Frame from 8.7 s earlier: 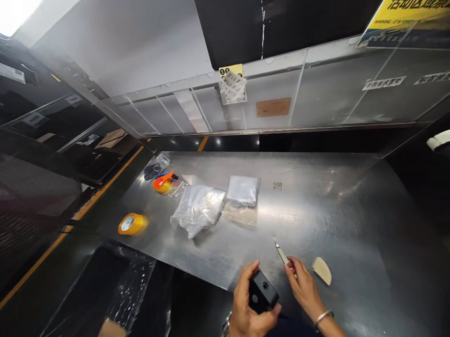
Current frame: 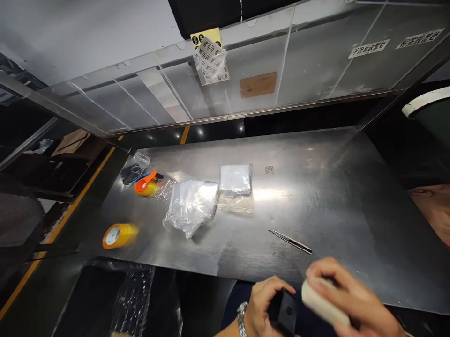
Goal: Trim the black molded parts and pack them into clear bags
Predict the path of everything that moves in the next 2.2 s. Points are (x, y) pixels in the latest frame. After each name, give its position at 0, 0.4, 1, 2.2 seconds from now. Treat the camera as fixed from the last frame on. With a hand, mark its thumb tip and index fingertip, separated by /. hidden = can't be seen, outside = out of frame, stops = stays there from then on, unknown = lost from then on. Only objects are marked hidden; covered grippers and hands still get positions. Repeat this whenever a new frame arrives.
black molded plastic shell: (285, 312) (281, 319) (289, 320) (280, 275)
beige fan-shaped pad: (325, 303) (301, 334) (298, 289) (292, 223)
left hand: outside/(293, 294) outside/(296, 309) outside/(295, 302) (261, 289)/(249, 242)
right hand: (328, 307)/(305, 274) outside/(286, 319) (311, 332)/(279, 302) (263, 243)/(250, 227)

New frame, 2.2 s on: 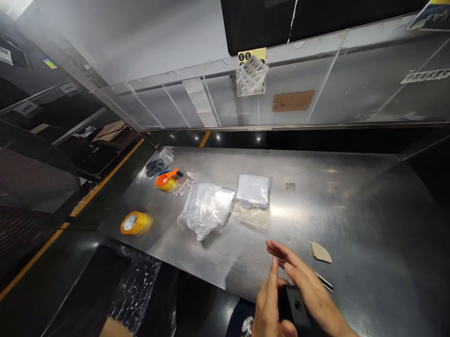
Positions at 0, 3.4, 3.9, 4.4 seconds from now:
black molded plastic shell: (294, 307) (268, 287) (272, 290) (272, 290)
right hand: (288, 268)/(272, 245) outside/(270, 336) outside outside

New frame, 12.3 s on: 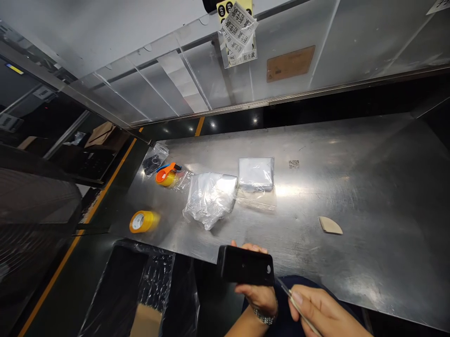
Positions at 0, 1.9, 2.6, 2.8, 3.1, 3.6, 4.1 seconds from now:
black molded plastic shell: (245, 266) (271, 265) (284, 278) (291, 282) (300, 292) (291, 265) (294, 274)
slim utility knife: (297, 305) (304, 259) (304, 259) (304, 259) (304, 259) (304, 259) hidden
left hand: (233, 288)/(234, 244) (252, 253)/(282, 266) (258, 257)/(301, 274) (265, 258)/(312, 295) (274, 263)/(321, 312) (291, 271)/(290, 254) (293, 279)/(272, 253)
right hand: (290, 283)/(293, 318) (292, 311)/(292, 317) (308, 265)/(301, 259) (294, 251)/(282, 235) (286, 249)/(282, 250) (296, 239)/(284, 229) (308, 262)/(290, 244)

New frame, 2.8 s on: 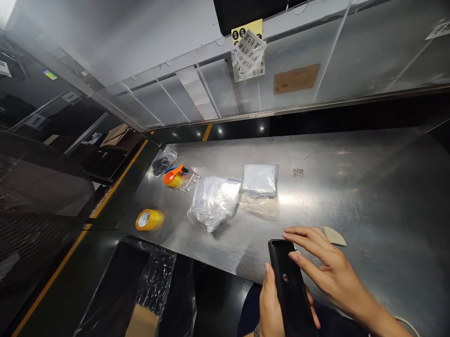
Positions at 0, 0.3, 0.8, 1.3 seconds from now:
black molded plastic shell: (290, 286) (298, 294) (290, 268) (293, 276)
left hand: (265, 260)/(310, 299) (274, 265)/(318, 316) (289, 273)/(290, 259) (291, 283)/(272, 255)
right hand: (293, 253)/(282, 238) (286, 251)/(282, 252) (296, 243)/(284, 233) (307, 264)/(290, 247)

